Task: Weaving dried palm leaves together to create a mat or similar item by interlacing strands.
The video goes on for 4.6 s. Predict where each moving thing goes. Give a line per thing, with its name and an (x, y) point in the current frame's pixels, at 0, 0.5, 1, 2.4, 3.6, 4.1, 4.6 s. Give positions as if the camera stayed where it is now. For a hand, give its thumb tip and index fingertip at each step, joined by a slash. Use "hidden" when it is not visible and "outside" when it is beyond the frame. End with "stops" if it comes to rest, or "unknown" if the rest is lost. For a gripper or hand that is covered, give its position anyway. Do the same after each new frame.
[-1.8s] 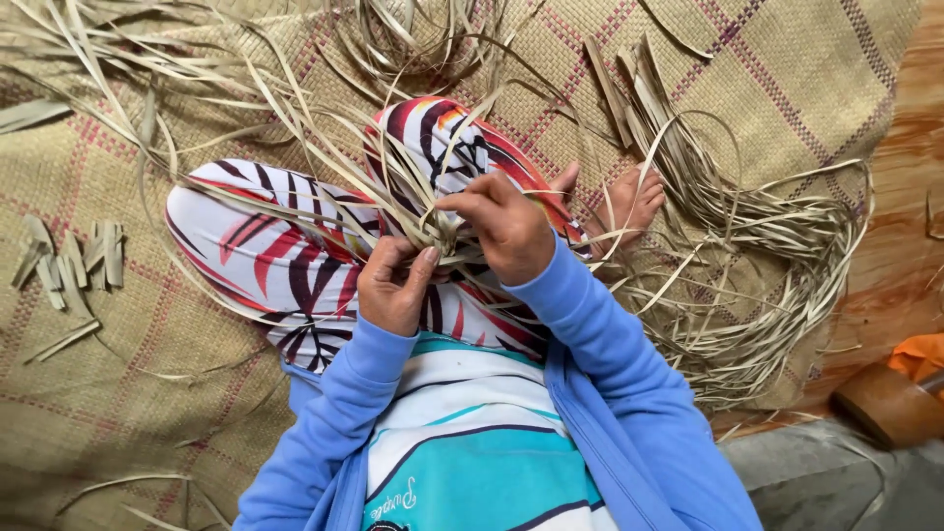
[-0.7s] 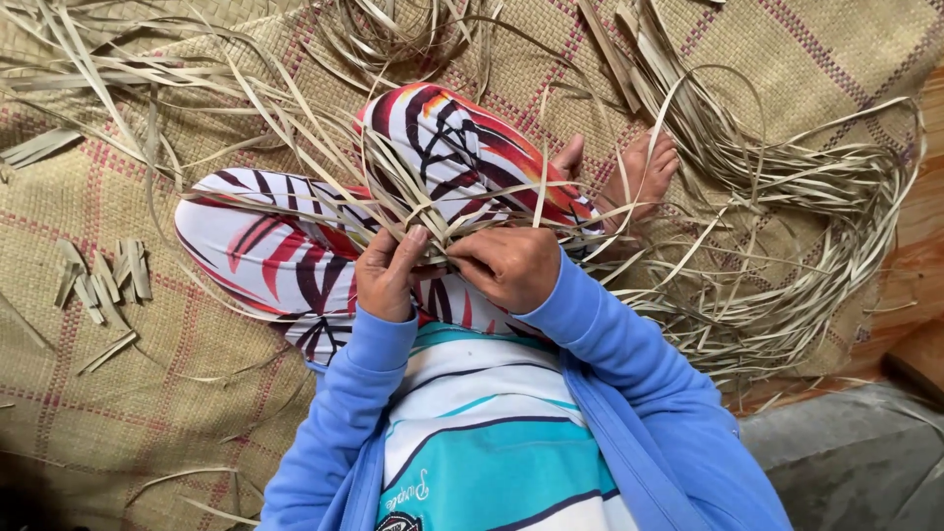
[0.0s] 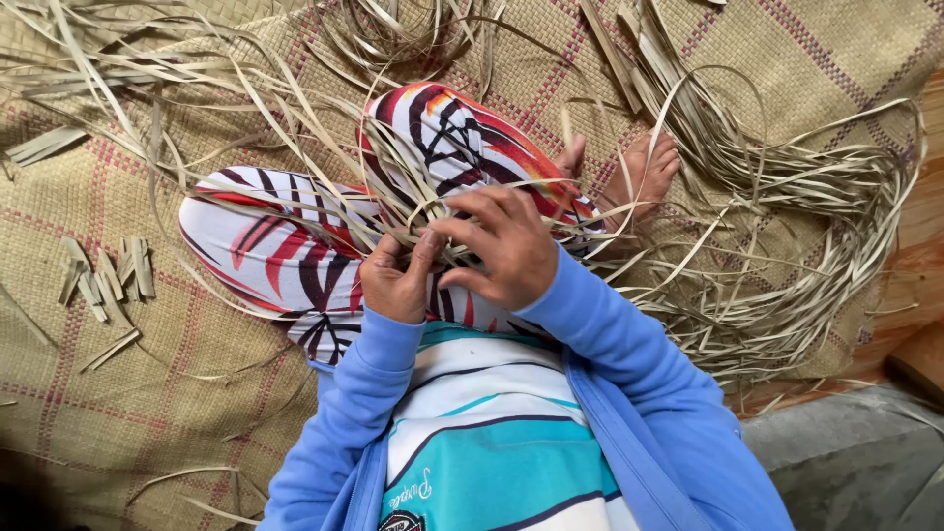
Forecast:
left hand: (434, 234)/(429, 236) (395, 236)/(412, 242) (424, 252)/(420, 242) (422, 249)/(419, 244) (427, 250)/(422, 240) stops
right hand: (434, 285)/(428, 220) (435, 242)/(434, 231) (431, 244)/(433, 234) (438, 245)/(427, 241) (420, 199)/(409, 197) (424, 240)/(421, 235) (410, 225)/(418, 227)

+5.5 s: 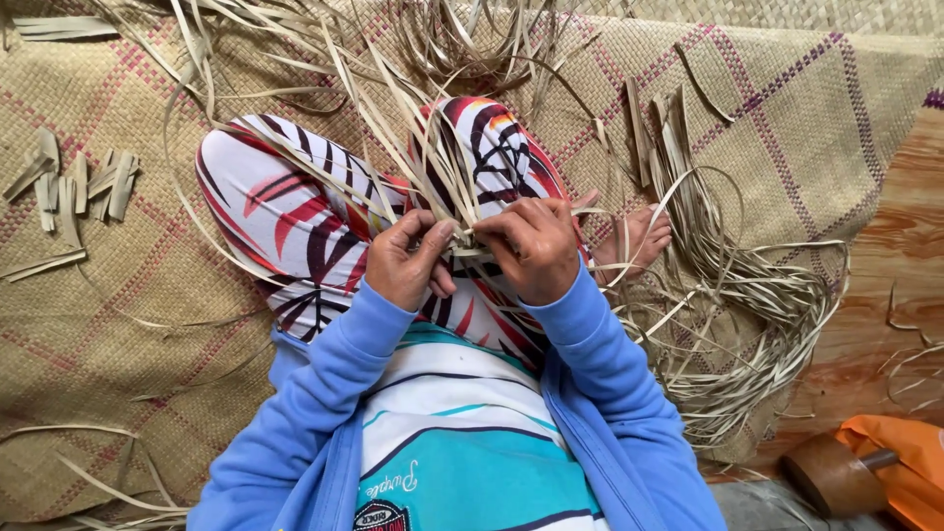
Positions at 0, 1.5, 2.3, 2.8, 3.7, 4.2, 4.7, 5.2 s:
partly woven bunch of dried palm strips: (463, 237) (457, 240) (440, 243) (455, 235) (430, 231) (403, 236) (464, 231) (447, 226)
left hand: (445, 226)/(448, 234) (436, 243)/(441, 236) (424, 260)/(425, 254) (446, 212)/(402, 244) (423, 194)/(415, 220) (418, 199)/(414, 224) (450, 244)/(441, 231) (411, 239)/(410, 239)
right hand: (477, 225)/(478, 225) (463, 282)/(476, 279) (554, 233)/(546, 206) (474, 230)/(479, 219) (462, 302)/(498, 241) (609, 340)/(610, 310) (475, 265)/(478, 232) (474, 261)/(461, 241)

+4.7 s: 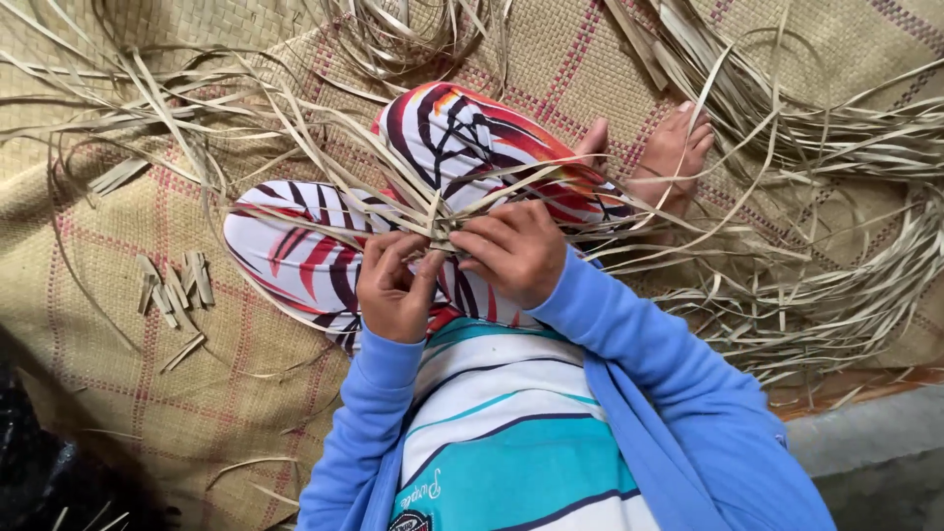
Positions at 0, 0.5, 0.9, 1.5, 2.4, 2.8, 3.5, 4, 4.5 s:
left hand: (437, 248)/(426, 238) (417, 250)/(418, 249) (399, 238)/(401, 240) (408, 240)/(417, 238) (420, 249)/(412, 247) (422, 250)/(419, 247) (391, 234)/(385, 232) (386, 232)/(382, 231) (382, 236)/(380, 233)
right hand: (453, 266)/(448, 232) (447, 264)/(432, 248) (450, 263)/(428, 254) (437, 320)/(431, 254) (448, 237)/(441, 233) stops

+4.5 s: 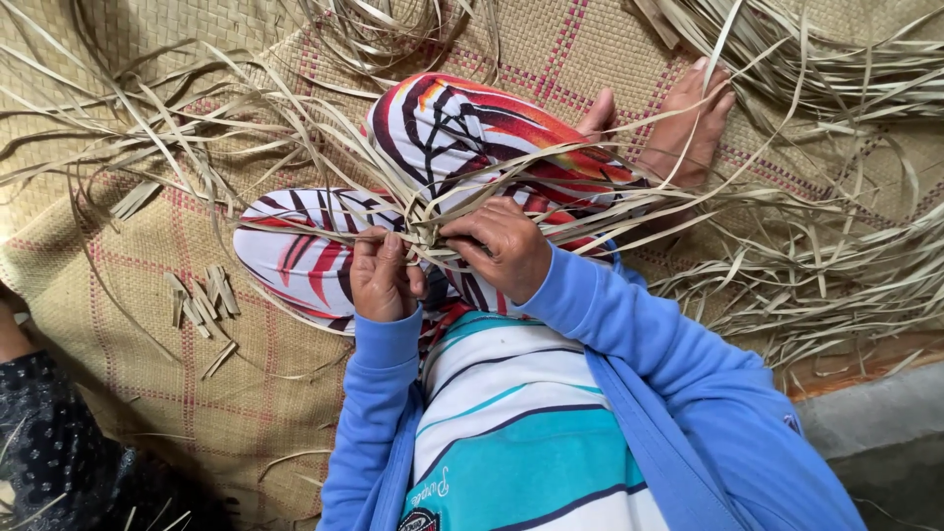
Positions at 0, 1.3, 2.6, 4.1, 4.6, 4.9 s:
partly woven bunch of dried palm strips: (423, 235) (438, 238) (421, 248) (419, 237) (421, 231) (411, 253)
left hand: (383, 241)/(381, 238) (427, 266)/(410, 270) (423, 261)/(424, 249) (437, 256)/(432, 234) (425, 222)/(422, 217) (307, 215)/(306, 222)
right hand: (446, 238)/(441, 232) (451, 242)/(448, 229) (432, 251)/(418, 252) (401, 249)/(409, 238) (394, 267)/(408, 248) (407, 245)/(414, 240)

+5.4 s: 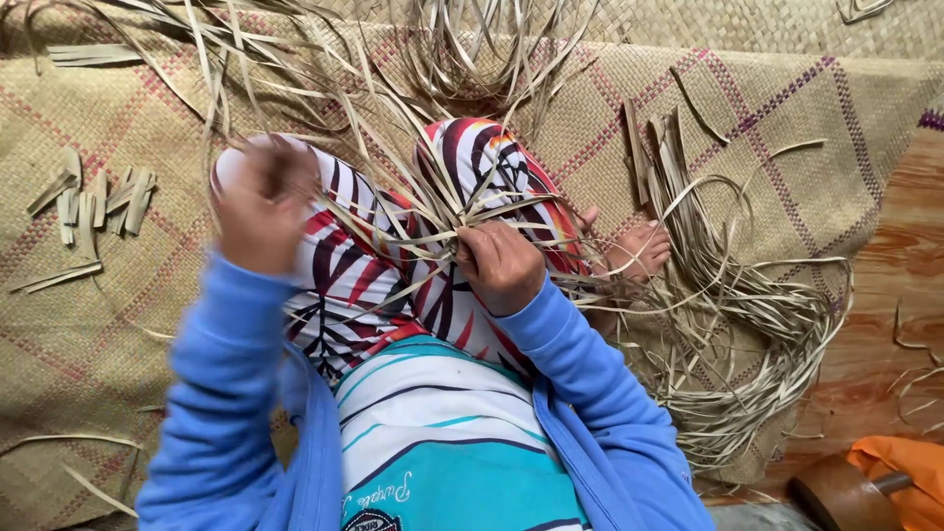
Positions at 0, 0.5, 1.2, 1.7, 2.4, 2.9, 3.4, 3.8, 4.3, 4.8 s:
left hand: (318, 162)/(305, 155) (441, 243)/(441, 243) (458, 248)/(447, 253) (454, 245)/(440, 256) (456, 244)/(449, 249) (463, 250)/(451, 249) (462, 250)/(450, 233) (443, 242)/(441, 225) (445, 257)/(445, 249) (454, 255)/(446, 256)
right hand: (455, 232)/(459, 231) (460, 252)/(457, 240) (474, 246)/(465, 238) (464, 231)/(469, 226) (473, 242)/(478, 241) (469, 252)/(473, 251) (607, 306)/(672, 270) (472, 226)/(472, 210) (471, 249)/(469, 239) (454, 250)/(454, 230)

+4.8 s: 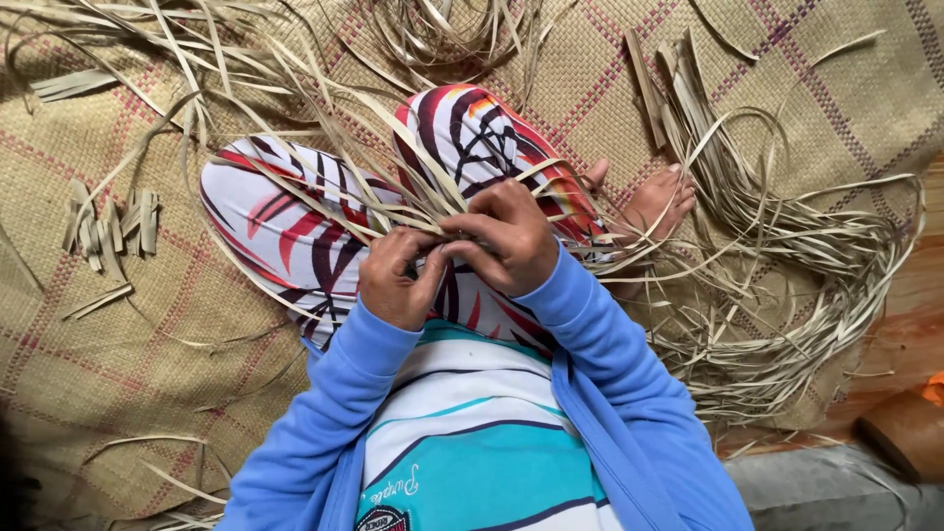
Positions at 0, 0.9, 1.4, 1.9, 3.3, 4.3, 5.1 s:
partly woven bunch of dried palm strips: (447, 239) (450, 237) (460, 240) (455, 242) (467, 236) stops
left hand: (452, 241)/(444, 244) (445, 242)/(444, 251) (454, 252)/(451, 247) (458, 247)/(445, 241) (342, 44)/(345, 37) (333, 92)/(355, 114) (454, 235)/(441, 255)
right hand: (444, 241)/(442, 220) (574, 225)/(584, 239) (570, 230)/(590, 192) (457, 261)/(460, 228) (467, 256)/(480, 214) (463, 247)/(481, 214) (448, 268)/(465, 231)

